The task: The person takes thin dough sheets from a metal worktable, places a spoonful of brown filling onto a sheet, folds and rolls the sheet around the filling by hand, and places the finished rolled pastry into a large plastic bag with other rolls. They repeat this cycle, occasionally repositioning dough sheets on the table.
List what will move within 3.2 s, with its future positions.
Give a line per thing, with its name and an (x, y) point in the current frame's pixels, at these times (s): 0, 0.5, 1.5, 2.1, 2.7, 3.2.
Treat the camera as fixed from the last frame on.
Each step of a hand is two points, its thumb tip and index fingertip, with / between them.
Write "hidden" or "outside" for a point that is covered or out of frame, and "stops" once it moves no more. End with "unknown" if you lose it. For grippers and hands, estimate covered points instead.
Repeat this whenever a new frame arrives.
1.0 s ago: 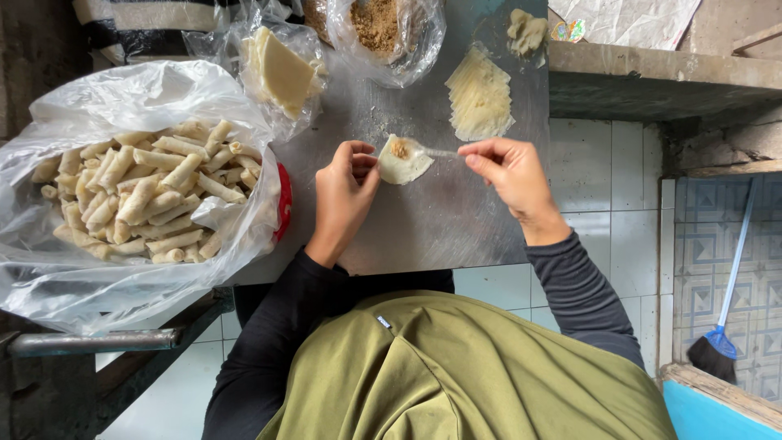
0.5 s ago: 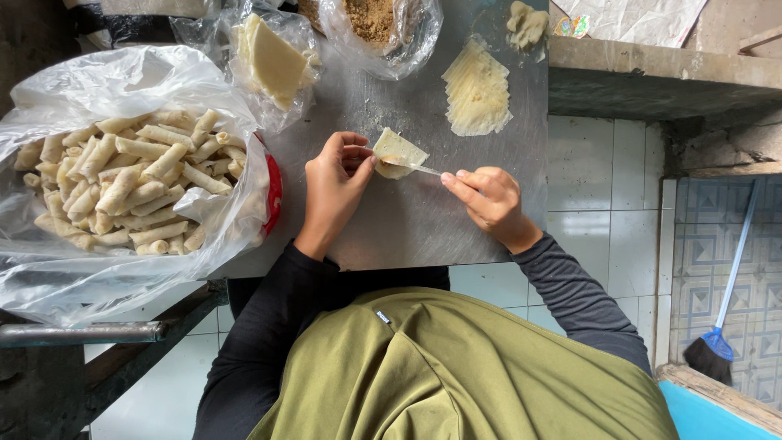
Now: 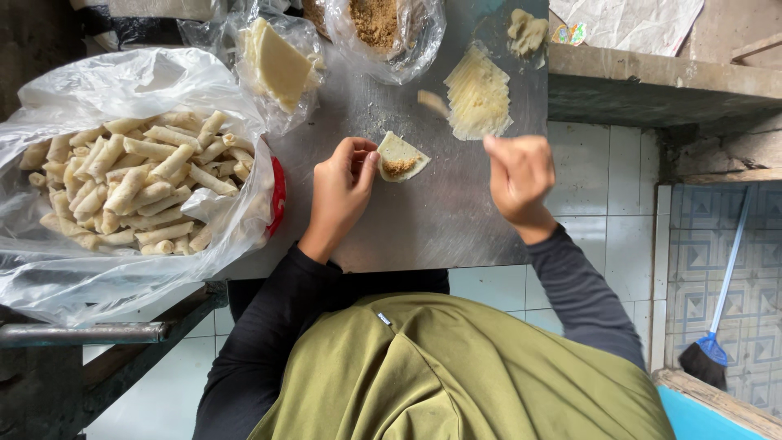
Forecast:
small clear plastic spoon: (455, 117) (392, 26) stops
thin square dough sheet: (401, 159) (404, 157) (395, 154) (393, 152) (394, 149) (394, 144)
left hand: (376, 155)/(372, 149) (389, 170)/(387, 158) (388, 167)/(386, 167) (389, 165)/(382, 166) (391, 158)/(385, 155) (382, 156)/(384, 149)
right hand: (491, 145)/(486, 140) (428, 131)/(433, 122) (406, 176)/(399, 163) (404, 161)/(405, 157) (401, 157)/(408, 150) (402, 149)/(407, 142)

